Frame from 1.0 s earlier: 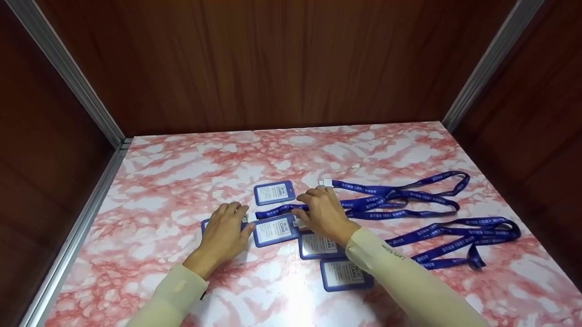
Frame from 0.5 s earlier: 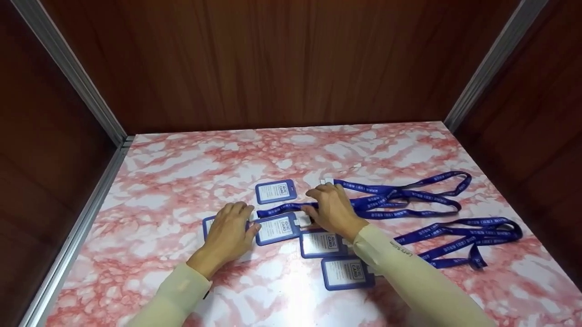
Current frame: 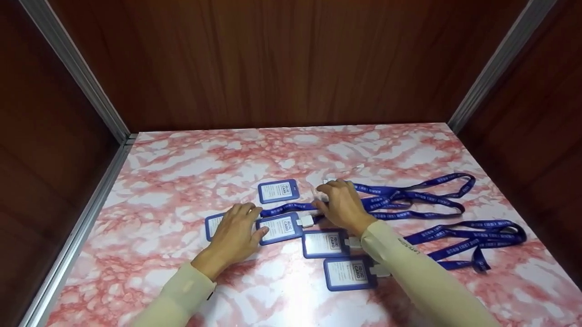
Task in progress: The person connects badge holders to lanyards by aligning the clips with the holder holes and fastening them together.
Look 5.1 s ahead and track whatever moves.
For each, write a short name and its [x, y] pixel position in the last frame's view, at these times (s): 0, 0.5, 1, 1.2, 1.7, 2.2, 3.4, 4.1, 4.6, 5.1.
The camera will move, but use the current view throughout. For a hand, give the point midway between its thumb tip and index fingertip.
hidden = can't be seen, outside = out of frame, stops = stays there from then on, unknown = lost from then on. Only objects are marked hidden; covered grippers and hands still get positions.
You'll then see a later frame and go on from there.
left hand: [270, 215] [273, 219] [272, 219] [272, 219] [273, 219] [272, 218] [277, 191] stops
right hand: [320, 192] [331, 186] [337, 182] [337, 185] [337, 185] [339, 186] [336, 189] [335, 191] [337, 190] [332, 191]

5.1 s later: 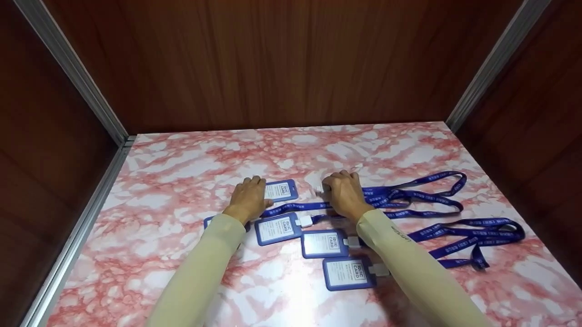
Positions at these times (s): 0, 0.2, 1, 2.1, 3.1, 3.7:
blue printed lanyard with white clip: [398, 186] [398, 186] [393, 186] [386, 186] [381, 185] [380, 185]
right hand: [330, 190] [332, 189] [326, 190] [317, 192] [313, 194] [311, 193]

